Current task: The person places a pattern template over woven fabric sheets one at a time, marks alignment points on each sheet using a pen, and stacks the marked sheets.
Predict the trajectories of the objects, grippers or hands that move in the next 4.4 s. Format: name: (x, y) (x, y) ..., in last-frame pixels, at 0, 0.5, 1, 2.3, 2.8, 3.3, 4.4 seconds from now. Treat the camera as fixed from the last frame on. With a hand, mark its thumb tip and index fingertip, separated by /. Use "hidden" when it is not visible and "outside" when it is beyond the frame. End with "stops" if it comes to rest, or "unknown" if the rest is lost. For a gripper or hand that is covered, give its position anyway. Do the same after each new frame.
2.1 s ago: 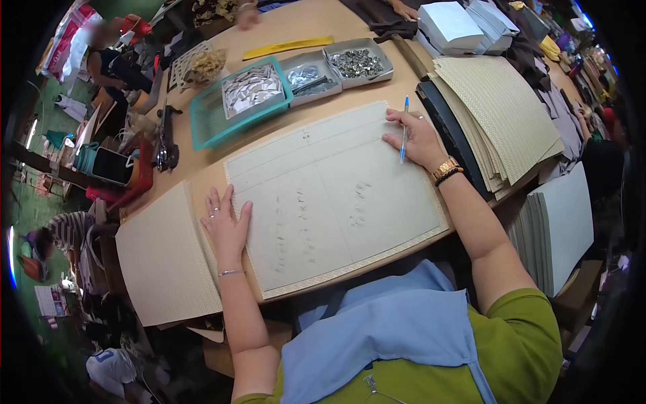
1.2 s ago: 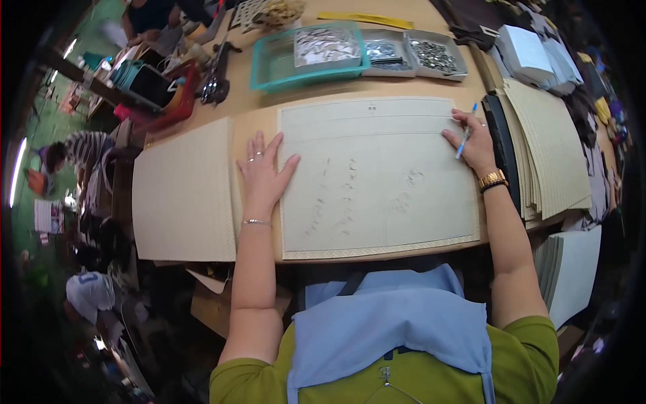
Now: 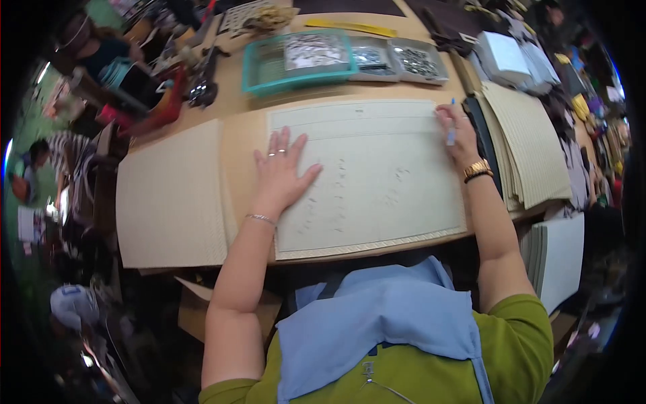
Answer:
blue ballpoint pen: (451, 122) (300, 88) (286, 89) (458, 98) (464, 91) (383, 91) (382, 90)
left hand: (317, 168)/(301, 136) (320, 169)/(302, 137) (320, 169)/(298, 137) (436, 166)/(424, 121) (434, 161)/(422, 117) (320, 177)/(304, 129) (321, 178)/(302, 130)
right hand: (437, 114)/(440, 108) (282, 102)/(283, 100) (272, 108)/(276, 107) (443, 100)/(443, 101) (445, 87)/(442, 90) (366, 99)/(368, 102) (366, 100)/(369, 102)

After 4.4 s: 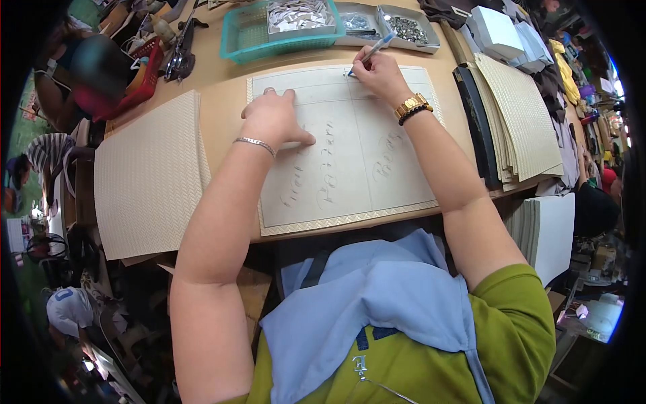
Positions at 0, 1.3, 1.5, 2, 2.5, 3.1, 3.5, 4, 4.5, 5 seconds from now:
blue ballpoint pen: (371, 54) (312, 210) (297, 224) (480, 190) (480, 196) (415, 205) (416, 206) (454, 175) (450, 160) hidden
pale cardboard pattern template with handwriting: (357, 143) (357, 143) (357, 143) (357, 143) (357, 143) (357, 143) (357, 143) (357, 143) (355, 138) (322, 99)
left hand: (307, 146)/(285, 96) (305, 141)/(287, 102) (305, 139)/(287, 102) (306, 143)/(288, 93) (307, 143)/(289, 91) (307, 143)/(288, 93) (307, 144)/(288, 94) (306, 140)/(274, 97) (261, 136)/(245, 119) (207, 161)/(200, 137)
right hand: (355, 64)/(358, 66) (295, 228)/(290, 225) (284, 234)/(279, 231) (459, 195)/(459, 195) (462, 198)/(465, 197) (394, 213)/(394, 213) (393, 214)/(394, 213) (432, 166)/(425, 162) (439, 162)/(445, 145) (440, 148)/(443, 137)

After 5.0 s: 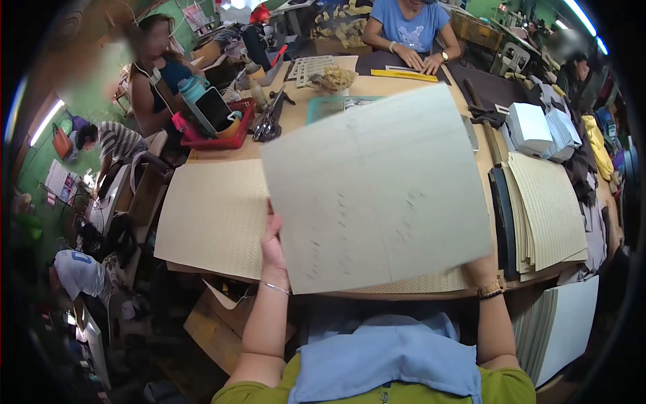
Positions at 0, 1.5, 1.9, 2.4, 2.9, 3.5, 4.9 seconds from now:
blue ballpoint pen: hidden (503, 247) (554, 244) (568, 254) (560, 246) (484, 240) (481, 217)
pale cardboard pattern template with handwriting: (376, 192) (392, 213) (461, 177) (500, 165) (472, 206) (406, 222) (396, 224)
cream woven fabric sheet: (212, 217) (212, 217) (220, 220) (316, 215) (373, 226) (396, 225) (396, 225)
left hand: (280, 217)/(279, 198) (292, 205)/(292, 182) (275, 227)/(252, 208) (303, 214)/(312, 211) (354, 234)/(344, 201) (345, 213)/(322, 188) (328, 199)/(317, 181)
right hand: (464, 241)/(467, 231) (481, 231)/(474, 218) (541, 218)/(534, 208) (561, 225)/(556, 212) (544, 228)/(538, 220) (471, 230)/(479, 211) (463, 215)/(472, 202)

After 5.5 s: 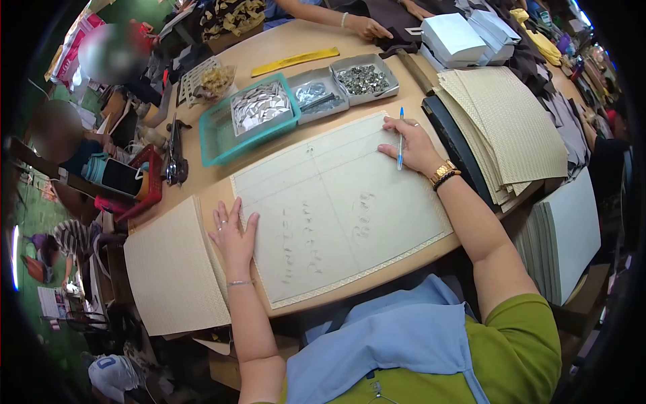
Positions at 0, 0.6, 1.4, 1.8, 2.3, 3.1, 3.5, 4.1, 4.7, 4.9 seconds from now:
blue ballpoint pen: (401, 138) (401, 139) (400, 140) (386, 124) (241, 156) (249, 153) (299, 151) stops
left hand: (257, 216)/(239, 201) (258, 216)/(239, 201) (266, 216)/(238, 195) (280, 229)/(250, 196) stops
right hand: (382, 150)/(387, 128) (382, 149)/(386, 128) (382, 151)/(386, 130) (373, 116)/(366, 109) (231, 173)/(234, 170) (237, 167)/(239, 166) (282, 162)/(282, 163) stops

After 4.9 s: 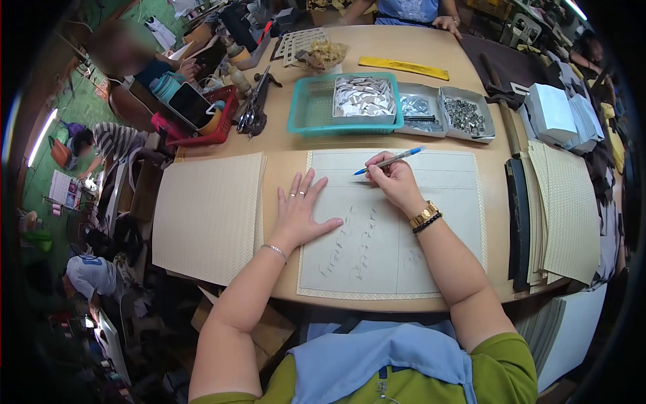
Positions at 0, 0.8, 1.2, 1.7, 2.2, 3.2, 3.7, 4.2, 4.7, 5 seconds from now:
blue ballpoint pen: (389, 162) (388, 162) (387, 162) (387, 162) (387, 162) (387, 162) (392, 156) (507, 160) (501, 150) (498, 152)
right hand: (370, 167)/(368, 167) (370, 167)/(367, 167) (369, 167)/(367, 167) (369, 167)/(367, 167) (369, 168)/(366, 168) (370, 168)/(367, 168) (371, 162)/(370, 164) (492, 156)/(489, 156) (486, 150)/(485, 150) (483, 153)/(482, 153)

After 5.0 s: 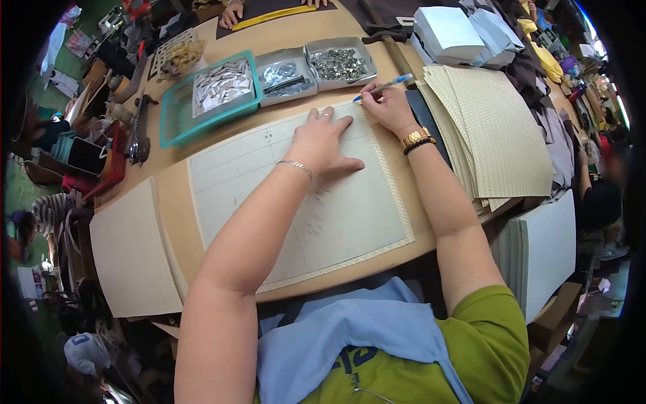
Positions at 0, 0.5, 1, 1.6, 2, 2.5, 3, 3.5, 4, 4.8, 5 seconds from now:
blue ballpoint pen: (383, 88) (387, 86) (281, 111) (274, 111) (284, 108) (281, 111) (282, 113) (240, 292) (264, 279) (433, 237) (414, 243)
left hand: (359, 169)/(347, 119) (358, 166)/(345, 118) (237, 219)/(216, 176) (239, 223)/(216, 180) (238, 222)/(216, 181) (239, 222)/(217, 181) (239, 218)/(218, 178) (240, 214)/(226, 187) (239, 215)/(222, 187) (237, 217)/(218, 173) (237, 218)/(218, 173)
right hand: (364, 95)/(365, 95) (365, 90)/(365, 91) (266, 128)/(271, 126) (263, 128)/(268, 127) (269, 122)/(275, 120) (268, 129)/(275, 125) (268, 127)/(273, 125) (233, 298)/(228, 297) (254, 289)/(251, 289) (410, 242)/(412, 242) (394, 249)/(395, 249)

